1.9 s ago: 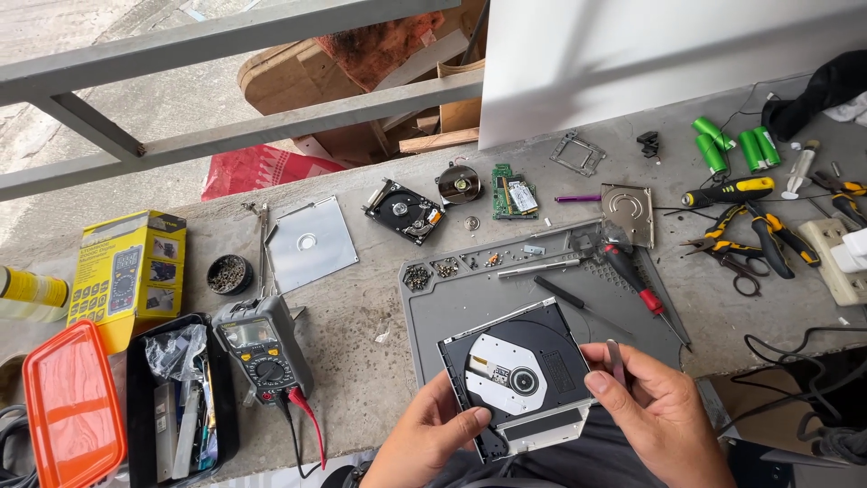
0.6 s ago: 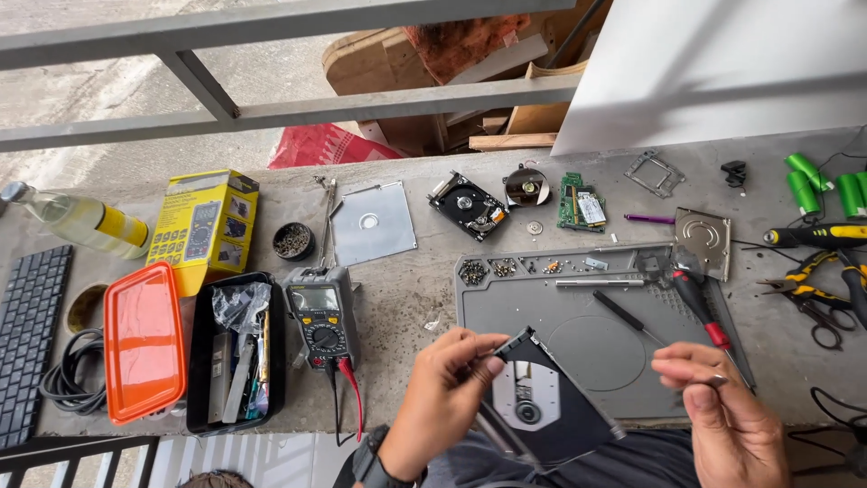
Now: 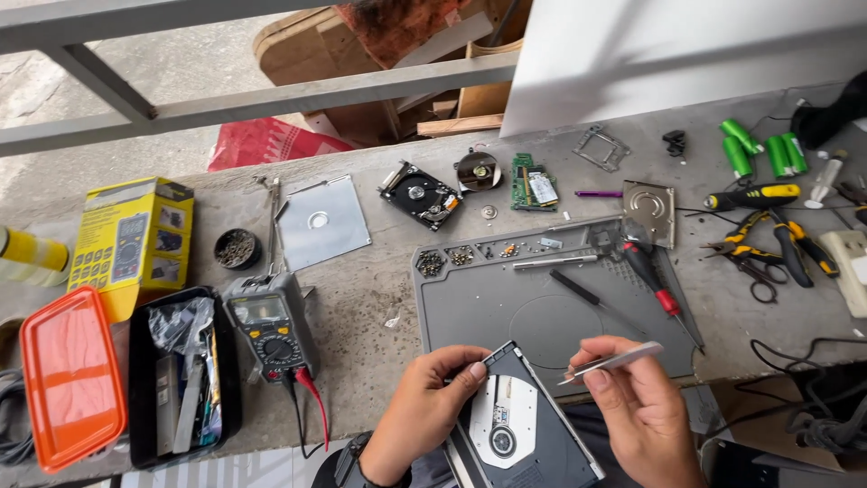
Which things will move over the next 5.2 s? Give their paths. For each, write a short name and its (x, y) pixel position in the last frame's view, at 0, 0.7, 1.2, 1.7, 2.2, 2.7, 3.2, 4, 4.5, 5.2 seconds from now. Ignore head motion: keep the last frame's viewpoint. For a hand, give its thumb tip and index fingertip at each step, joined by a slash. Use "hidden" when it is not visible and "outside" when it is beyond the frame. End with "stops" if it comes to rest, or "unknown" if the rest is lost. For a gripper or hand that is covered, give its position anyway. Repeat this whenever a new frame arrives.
slim laptop optical drive: (518, 427) (500, 388) (504, 379) (508, 377) (511, 376) (507, 376) (509, 377) (500, 378) (492, 384) (500, 389)
metal tweezers: (612, 362) (548, 314) (556, 316) (566, 318) stops
yellow and black needle-nose pliers: (737, 244) (737, 244) (737, 244) (737, 244) (727, 241) (643, 312) (581, 352) (566, 355) (546, 374) (552, 385)
left hand: (484, 366)/(499, 364) (480, 337)/(484, 328) (496, 332)/(494, 312) (499, 327)/(498, 310) (503, 327)/(506, 310) (502, 326)/(504, 308) (501, 325)/(505, 308) (487, 330)/(490, 315) (492, 343)/(495, 337) (497, 357)/(506, 350)
right hand: (595, 374)/(585, 350) (573, 324)/(577, 314) (595, 327)/(596, 318) (759, 280)/(737, 229) (725, 249)/(713, 227) (668, 307)/(643, 293) (587, 361)/(565, 340) (559, 364)/(549, 339) (546, 389)/(533, 348) (546, 398)/(537, 353)

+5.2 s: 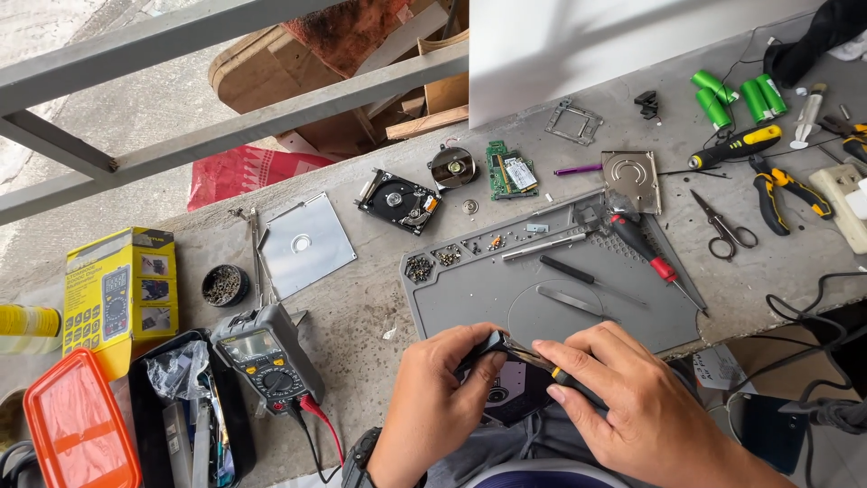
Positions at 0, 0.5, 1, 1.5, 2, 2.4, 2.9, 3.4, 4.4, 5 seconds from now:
slim laptop optical drive: (507, 386) (507, 392) (515, 408) (514, 390) (519, 390) (520, 395) (519, 393) (475, 296) (452, 301) (453, 315)
yellow and black needle-nose pliers: (558, 374) (554, 369) (551, 369) (548, 353) (545, 342) (545, 349) (547, 343) (606, 325) (573, 364) (562, 360)
left hand: (499, 354)/(507, 346) (500, 355)/(509, 353) (500, 355)/(511, 356) (494, 334)/(503, 336) (498, 333)/(509, 338) (501, 336)/(511, 339) (498, 334)/(510, 336) (423, 306)/(412, 292) (473, 357)/(462, 321) (483, 370)/(457, 318)
right hand: (556, 387)/(539, 344) (549, 382)/(538, 355) (551, 378)/(538, 364) (544, 357)/(539, 322) (543, 352)/(530, 319) (544, 355)/(534, 319) (541, 357)/(527, 319) (586, 344)/(580, 318) (558, 373)/(551, 336) (554, 368)/(549, 327)

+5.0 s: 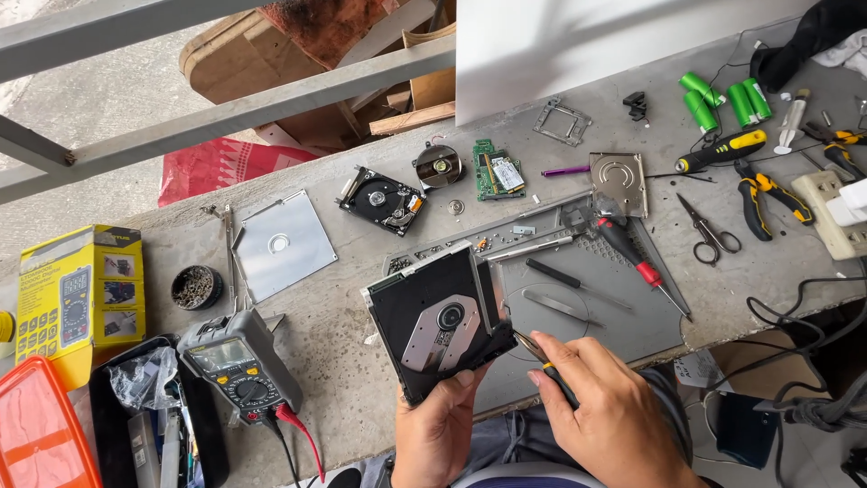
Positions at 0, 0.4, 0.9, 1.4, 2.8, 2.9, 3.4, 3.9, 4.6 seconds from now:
slim laptop optical drive: (438, 320) (424, 317) (432, 309) (439, 303) (444, 305) (442, 304) (443, 314) (510, 384) (457, 354)
yellow and black needle-nose pliers: (549, 369) (544, 372) (547, 373) (554, 364) (562, 365) (559, 365) (589, 357) (579, 317) (574, 343)
left hand: (468, 377)/(442, 323) (445, 380)/(419, 324) (439, 371)/(443, 317) (400, 343)/(435, 306) (382, 334)/(449, 300) (380, 333)/(445, 297) (377, 324)/(443, 295) (421, 329)/(503, 363) (427, 328)/(408, 294)
right hand: (540, 375)/(536, 334) (531, 376)/(526, 333) (534, 377)/(528, 338) (539, 373)/(530, 330) (546, 363)/(541, 330) (545, 365)/(540, 330) (556, 364)/(564, 322) (559, 337)/(552, 311) (559, 344)/(556, 315)

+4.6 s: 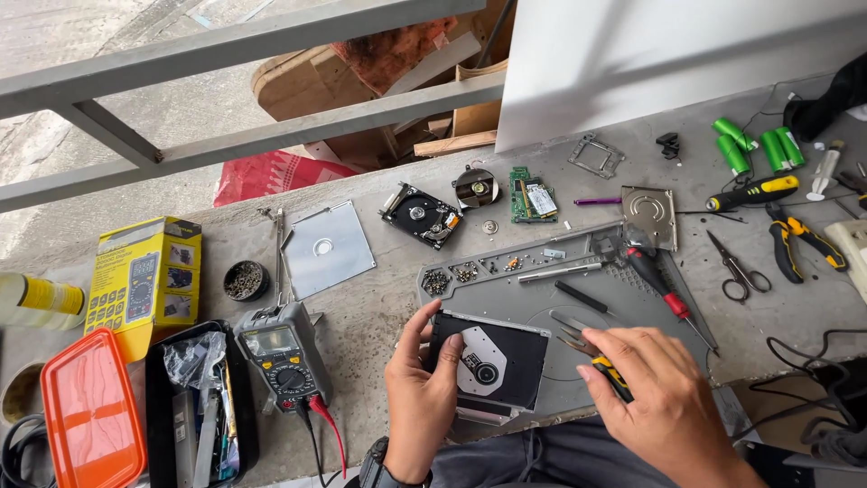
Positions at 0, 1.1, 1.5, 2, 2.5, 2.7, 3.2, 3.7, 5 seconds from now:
slim laptop optical drive: (485, 366) (495, 368) (497, 366) (496, 368) (497, 368) (497, 368) (494, 367) (496, 369) (506, 381)
yellow and black needle-nose pliers: (601, 363) (592, 347) (591, 344) (594, 346) (589, 344) (589, 342) (586, 344) (603, 352) (567, 362)
left hand: (459, 338)/(443, 304) (468, 340)/(454, 299) (467, 335)/(456, 293) (466, 336)/(456, 294) (468, 337)/(460, 294) (468, 336)/(461, 293) (464, 336)/(456, 292) (465, 337)/(457, 294) (479, 349)/(477, 311)
right hand: (586, 364)/(585, 335) (588, 360)/(578, 333) (591, 362)/(578, 330) (591, 364)/(582, 330) (592, 355)/(576, 330) (593, 358)/(579, 330) (589, 360)/(577, 330) (594, 367)/(570, 345) (550, 372)/(549, 336)

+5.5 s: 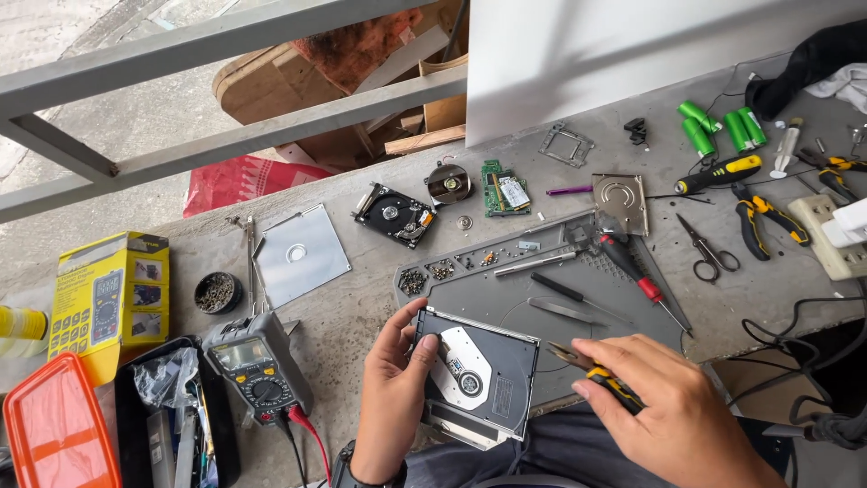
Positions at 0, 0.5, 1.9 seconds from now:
slim laptop optical drive: (474, 375) (467, 360) (483, 357)
yellow and black needle-nose pliers: (600, 375) (584, 373) (571, 353)
left hand: (433, 338)/(428, 300) (423, 335)/(411, 303) (441, 364)/(421, 317)
right hand: (581, 381)/(577, 346) (569, 381)/(566, 346) (552, 364)/(552, 338)

